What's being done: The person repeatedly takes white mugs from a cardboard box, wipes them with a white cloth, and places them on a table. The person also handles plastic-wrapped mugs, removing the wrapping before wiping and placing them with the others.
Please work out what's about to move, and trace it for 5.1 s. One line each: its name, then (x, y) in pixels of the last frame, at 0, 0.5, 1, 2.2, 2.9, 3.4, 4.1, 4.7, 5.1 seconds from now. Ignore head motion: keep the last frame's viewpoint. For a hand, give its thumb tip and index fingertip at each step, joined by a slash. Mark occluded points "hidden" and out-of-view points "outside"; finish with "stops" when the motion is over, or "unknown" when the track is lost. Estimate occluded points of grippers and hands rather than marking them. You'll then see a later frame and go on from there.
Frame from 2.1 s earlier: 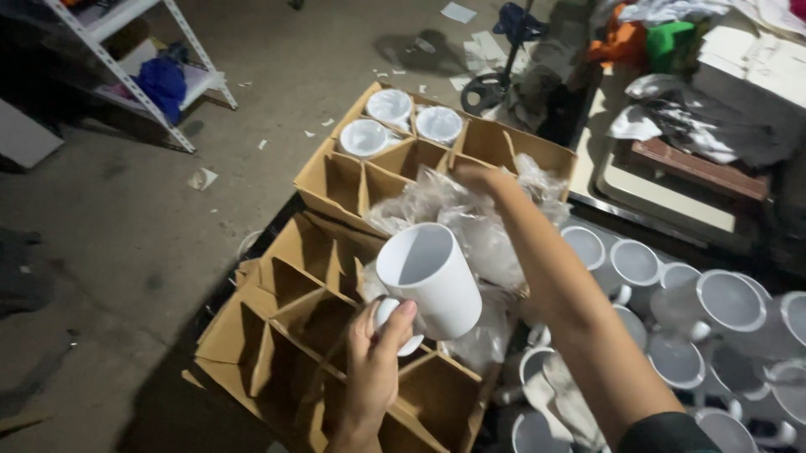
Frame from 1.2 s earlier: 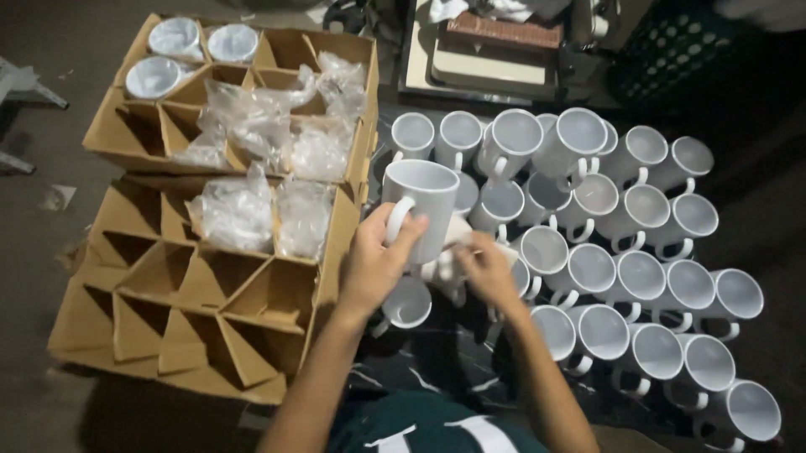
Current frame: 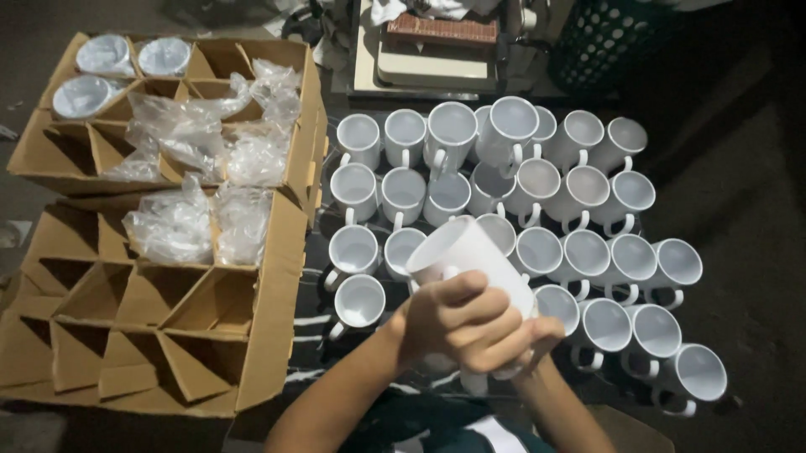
white mug: (469, 271) (497, 270) (440, 244) (445, 261) (468, 260) (425, 234) (482, 288) (487, 338) (558, 236)
white cloth: (485, 375) (490, 339) (494, 307) (523, 272) (514, 285) (509, 292) (549, 300) (546, 301) (534, 309)
left hand: (523, 327)/(496, 328) (505, 304)/(462, 215) (446, 248)/(400, 212) (421, 233)/(456, 234) (481, 257)/(448, 219) (389, 223)/(438, 204) (467, 265)/(484, 263) (477, 296)/(492, 304) (554, 236)/(551, 232)
right hand: (477, 329)/(466, 292) (478, 326)/(477, 288) (541, 293)/(511, 274) (495, 294)/(512, 285) (463, 328)/(455, 309) (504, 320)/(500, 281) (534, 320)/(538, 298) (535, 371)/(543, 339) (571, 289)/(573, 291)

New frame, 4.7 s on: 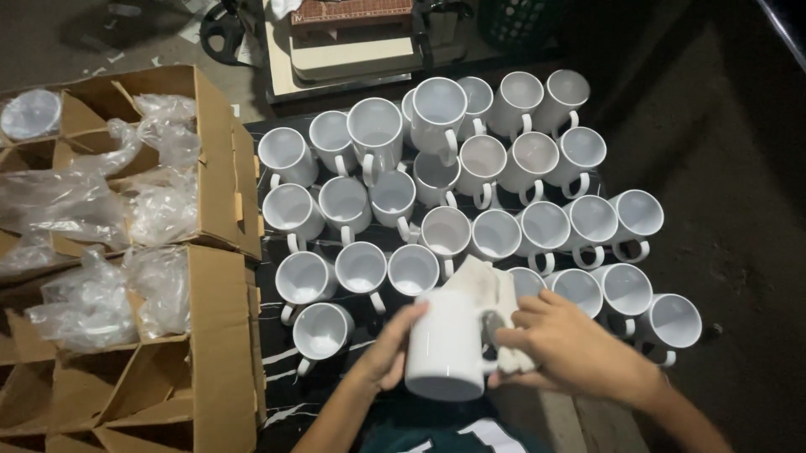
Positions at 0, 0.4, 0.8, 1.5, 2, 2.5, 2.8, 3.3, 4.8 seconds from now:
white mug: (446, 346) (503, 220) (530, 130) (503, 119) stops
white cloth: (494, 302) (485, 310) (495, 261) (479, 276) (482, 277) (547, 221) (547, 272) (420, 289) (296, 277)
white mug: (32, 115) (32, 115) (32, 115) (32, 115) (32, 115) (32, 115) (32, 115) hidden (75, 110)
clear plastic bag: (32, 115) (32, 115) (32, 115) (32, 115) (32, 115) (32, 115) (32, 115) hidden (75, 110)
left hand: (426, 307)/(447, 306) (496, 224)/(496, 216) (544, 157)/(500, 129) (517, 147)/(472, 127) (516, 156)/(494, 141) (513, 204)/(504, 189) (520, 291)/(517, 242) (376, 348)/(349, 310) (197, 375)/(184, 356)
right hand: (491, 382)/(497, 342) (521, 277)/(524, 278) (528, 174)/(524, 176) (499, 156)/(504, 165) (501, 159)/(503, 149) (568, 191)/(563, 174) (566, 261)/(538, 233) (407, 294)/(402, 274) (96, 132)/(90, 129)

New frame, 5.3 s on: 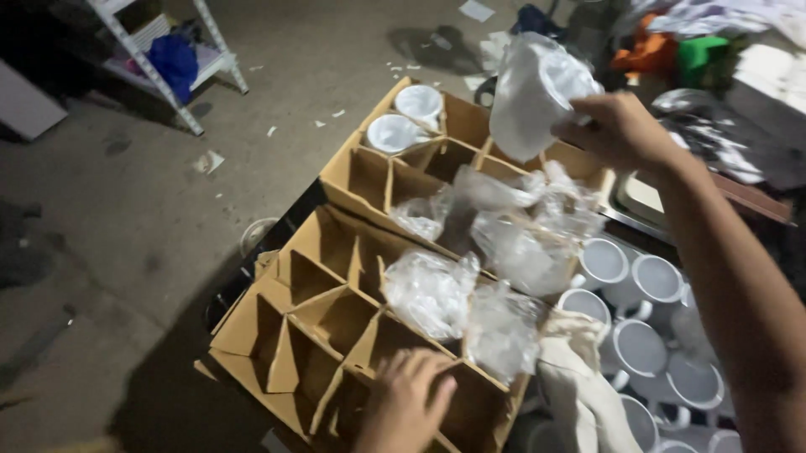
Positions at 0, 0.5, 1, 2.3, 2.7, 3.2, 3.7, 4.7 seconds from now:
white mug: (542, 94) (671, 328) outside outside outside outside outside outside
clear plastic bag: (534, 98) (668, 321) outside outside outside outside outside outside
left hand: (453, 379)/(448, 357) (637, 403)/(609, 356) (705, 452)/outside outside/(696, 452) outside outside outside outside
right hand: (558, 136)/(560, 126) (722, 407)/(712, 383) outside outside outside outside outside outside

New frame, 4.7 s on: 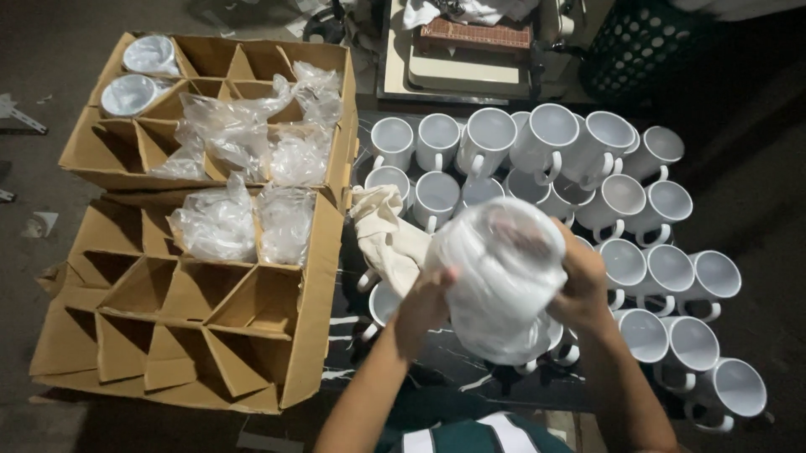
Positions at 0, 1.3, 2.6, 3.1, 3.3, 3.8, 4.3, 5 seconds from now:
white cloth: (390, 239) (390, 239) (390, 239) (390, 239) (390, 239) (390, 239) (403, 241) (527, 281)
white mug: (506, 271) (475, 221) (515, 260) (466, 276) (475, 266) (448, 260) (402, 332) (432, 297)
clear plastic bag: (499, 287) (489, 225) hidden (252, 110) (268, 95) hidden hidden (303, 84)
left hand: (450, 272)/(488, 236) (412, 197)/(456, 197) unknown
right hand: (511, 282)/(517, 239) (500, 283)/(497, 260) (546, 269)/(544, 260) (494, 287)/(500, 277) (489, 289)/(494, 280) (465, 295)/(468, 281) (425, 265)/(429, 260) (496, 344)/(493, 299)

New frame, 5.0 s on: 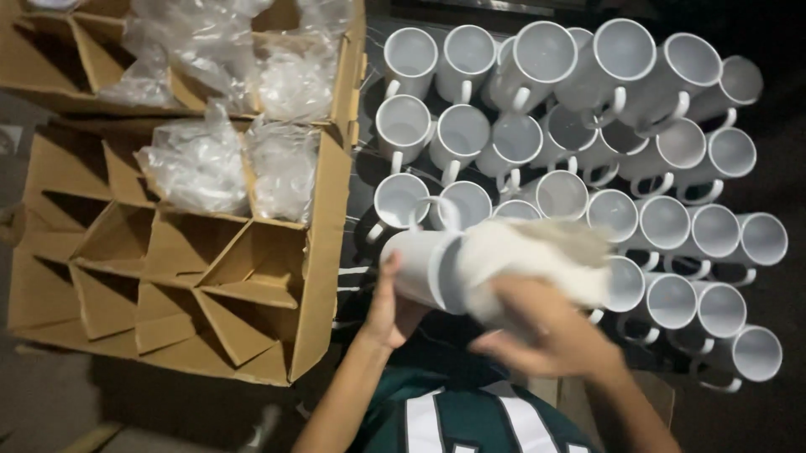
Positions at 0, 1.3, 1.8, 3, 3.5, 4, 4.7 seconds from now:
white cloth: (535, 262) (536, 308) (492, 369) (563, 324) (532, 318) (573, 274) (518, 280)
white mug: (426, 268) (486, 286) (493, 287) (513, 270) (465, 218) (503, 281) (481, 241)
left hand: (391, 254)/(423, 239) (500, 306)/(484, 232) (485, 321)/(452, 192) (539, 290)/(507, 231) (461, 218)/(448, 191) (509, 302)/(498, 243) (437, 240)/(472, 220)
right hand: (494, 339)/(496, 285) (463, 342)/(447, 320) (505, 356)/(488, 316) (472, 325)/(473, 301) (566, 323)/(551, 280) (548, 270)/(541, 218) (549, 279)/(560, 234)

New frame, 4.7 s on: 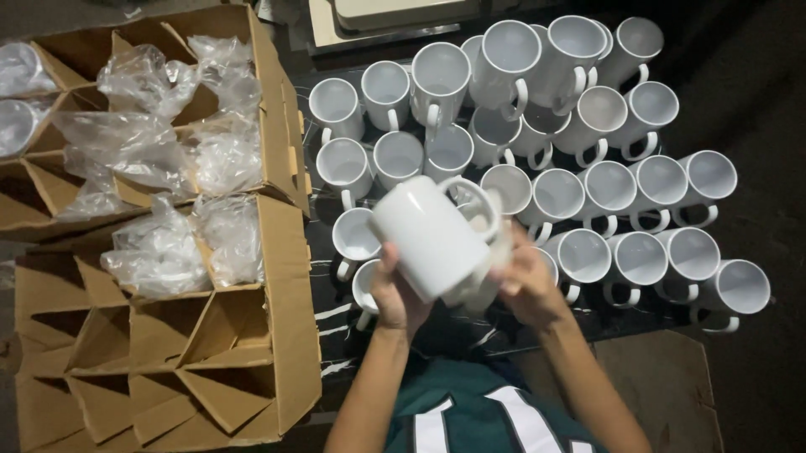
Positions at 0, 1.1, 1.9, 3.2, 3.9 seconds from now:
white cloth: (489, 267) (485, 245) (496, 228) (498, 313) (438, 250)
white mug: (431, 238) (431, 244) (462, 263) (472, 236) (410, 168)
left hand: (386, 247)/(423, 222) (419, 266)/(452, 221) (398, 255)/(444, 240) (471, 249)/(445, 202) (391, 159)/(404, 168)
right hand: (507, 257)/(510, 213) (462, 297)/(480, 237) (504, 312)/(496, 223) (486, 275)/(482, 269) (411, 219)/(413, 219)

